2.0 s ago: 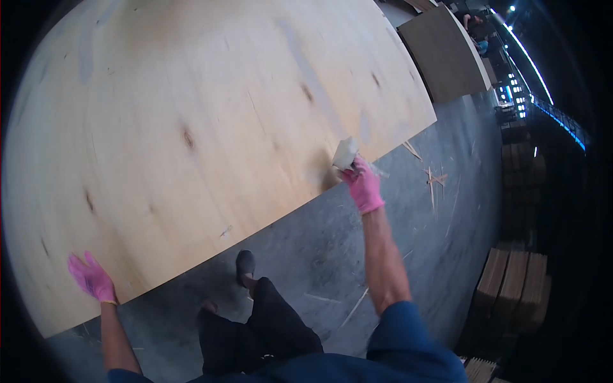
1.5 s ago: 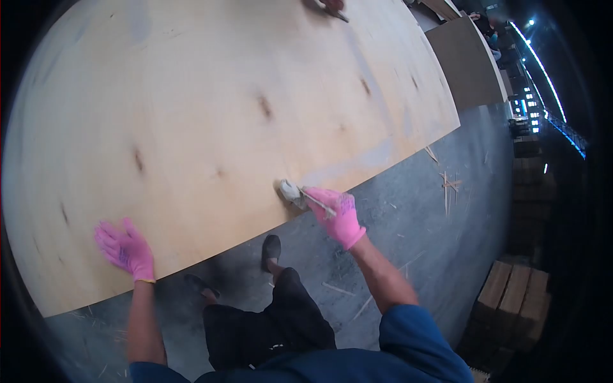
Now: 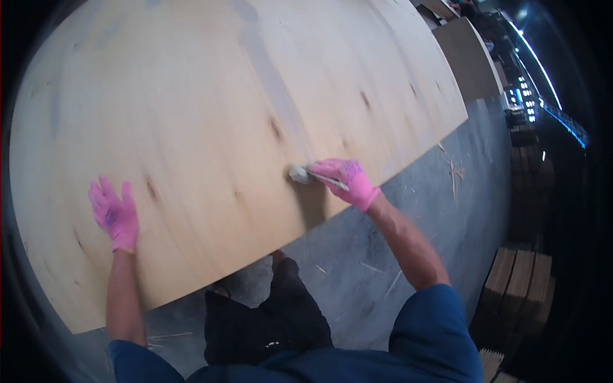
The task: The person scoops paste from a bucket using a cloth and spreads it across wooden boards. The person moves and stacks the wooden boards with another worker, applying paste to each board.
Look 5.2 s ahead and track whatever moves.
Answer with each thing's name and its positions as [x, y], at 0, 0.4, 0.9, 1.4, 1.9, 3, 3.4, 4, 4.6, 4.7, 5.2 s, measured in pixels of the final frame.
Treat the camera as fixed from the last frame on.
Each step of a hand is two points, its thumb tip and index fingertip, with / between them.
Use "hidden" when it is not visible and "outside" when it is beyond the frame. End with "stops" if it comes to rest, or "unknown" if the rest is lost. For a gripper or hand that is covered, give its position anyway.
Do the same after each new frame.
paste-covered putty scraper: [305, 174] [262, 233] [149, 292] [46, 152] [48, 189] [64, 299] [35, 267] [13, 184] hidden hidden [68, 25]
left hand: [120, 190]/[98, 181] [76, 282]/[64, 280] [70, 279]/[57, 280] [32, 251]/[24, 253] [31, 249]/[22, 250] [44, 296]/[35, 284] unknown
right hand: [321, 178]/[313, 170] [272, 235]/[269, 226] [153, 295]/[150, 287] [47, 148]/[47, 149] [51, 190]/[48, 183] [61, 299]/[64, 293] [37, 272]/[35, 264] unknown

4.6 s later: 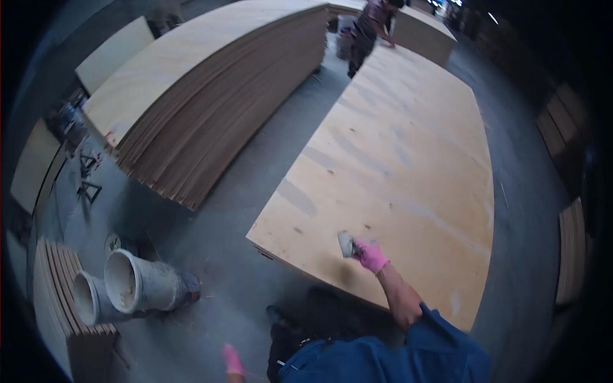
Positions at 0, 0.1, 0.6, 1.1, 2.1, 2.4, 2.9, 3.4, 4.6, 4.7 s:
paste-covered putty scraper: [349, 245] [342, 227] [335, 172] [270, 210] [117, 287] hidden hidden hidden hidden hidden
large plywood sheet: [402, 158] [402, 158] [402, 158] [402, 158] [402, 158] [402, 158] [381, 137] [346, 108] [295, 47] [277, 37]
left hand: [229, 342]/[231, 344] [195, 303]/[197, 307] [200, 235]/[201, 238] [219, 175]/[221, 179] [225, 183]/[231, 189] [236, 195]/[239, 202] [260, 222]/[249, 218] [230, 192]/[234, 199] [186, 203]/[190, 204] [187, 201]/[191, 202]
right hand: [356, 241]/[353, 240] [351, 223]/[348, 221] [339, 168]/[341, 168] [270, 216]/[274, 208] [116, 289]/[117, 290] [209, 269]/[213, 271] [281, 250]/[277, 253] [257, 250]/[253, 234] unknown

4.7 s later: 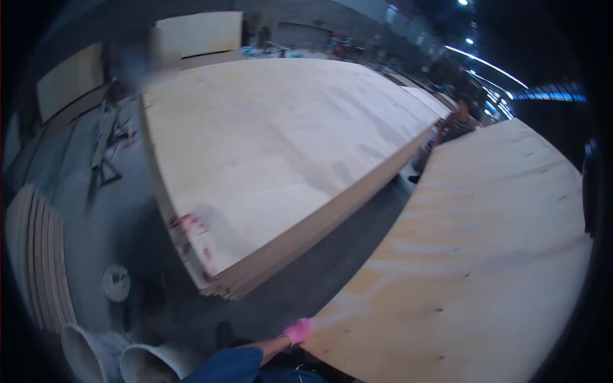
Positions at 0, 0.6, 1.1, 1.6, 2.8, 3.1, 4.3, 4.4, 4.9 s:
paste-covered putty scraper: hidden hidden hidden hidden outside outside [180, 379] outside [128, 314]
large plywood sheet: [488, 225] [334, 99] [290, 141] [311, 125] [293, 117] stops
left hand: [310, 325]/[309, 324] [250, 296]/[264, 309] [146, 228]/[156, 232] [149, 151]/[152, 160] [171, 339]/[185, 337] [168, 377]/[181, 375] [168, 374]/[180, 374] [166, 375]/[182, 372] [133, 279]/[144, 304]

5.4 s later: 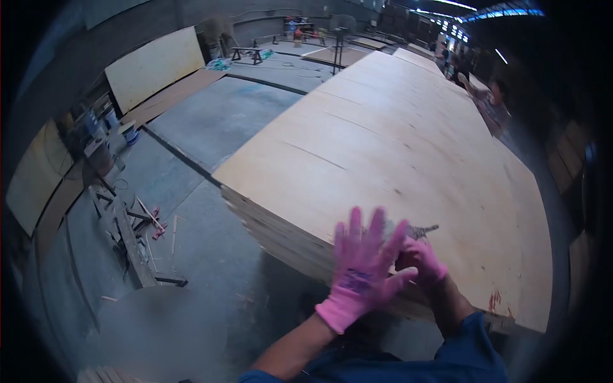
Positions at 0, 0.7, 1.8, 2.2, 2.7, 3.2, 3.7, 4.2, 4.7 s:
paste-covered putty scraper: [406, 233] [296, 122] [366, 102] [419, 140] [385, 121] [360, 109] [338, 85] [380, 89] [365, 71]
left hand: [412, 268]/[393, 218] [147, 233]/[145, 235] [359, 91]/[367, 87] [394, 92]/[398, 88] [397, 93]/[401, 89] [379, 79]/[384, 77] [378, 78]/[383, 76] [382, 73]/[387, 70] [385, 69]/[392, 68]
right hand: [401, 253]/[381, 237] [299, 124]/[296, 114] [368, 98]/[376, 101] [427, 135]/[427, 141] [380, 118]/[389, 125] [363, 105]/[366, 113] [340, 84]/[342, 87] [381, 85]/[384, 92] [366, 69]/[369, 73]

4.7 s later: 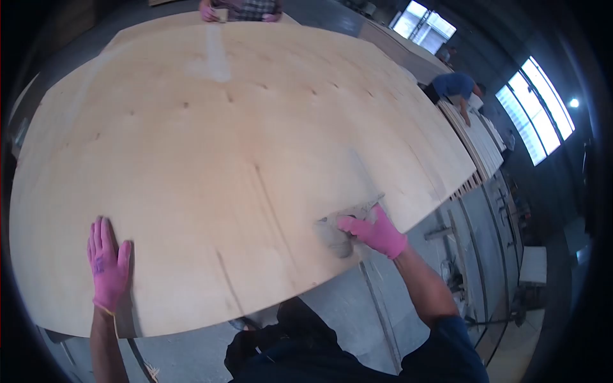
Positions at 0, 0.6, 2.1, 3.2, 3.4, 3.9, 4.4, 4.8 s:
paste-covered putty scraper: [340, 227] [221, 82] [112, 278] [41, 178] [59, 140] [37, 199] [35, 258] hidden
left hand: [124, 245]/[103, 221] [66, 208]/[54, 202] [34, 278]/[26, 264] unknown
right hand: [342, 224]/[337, 211] [216, 72]/[225, 71] [113, 287]/[116, 273] [42, 187]/[43, 173] [59, 132]/[61, 132] [34, 201]/[40, 193] [31, 255]/[34, 248] unknown

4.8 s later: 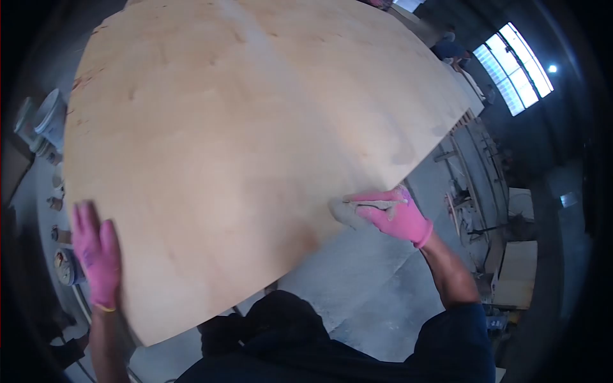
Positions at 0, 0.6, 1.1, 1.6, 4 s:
paste-covered putty scraper: [354, 209] [150, 215] [97, 285] [31, 159] outside
left hand: [101, 225]/[85, 203] [85, 310]/[71, 285] [74, 284]/[73, 268] [27, 174]/[29, 165] outside
right hand: [361, 213]/[355, 200] [144, 207]/[158, 198] [95, 293]/[103, 286] [30, 157]/[33, 155] outside

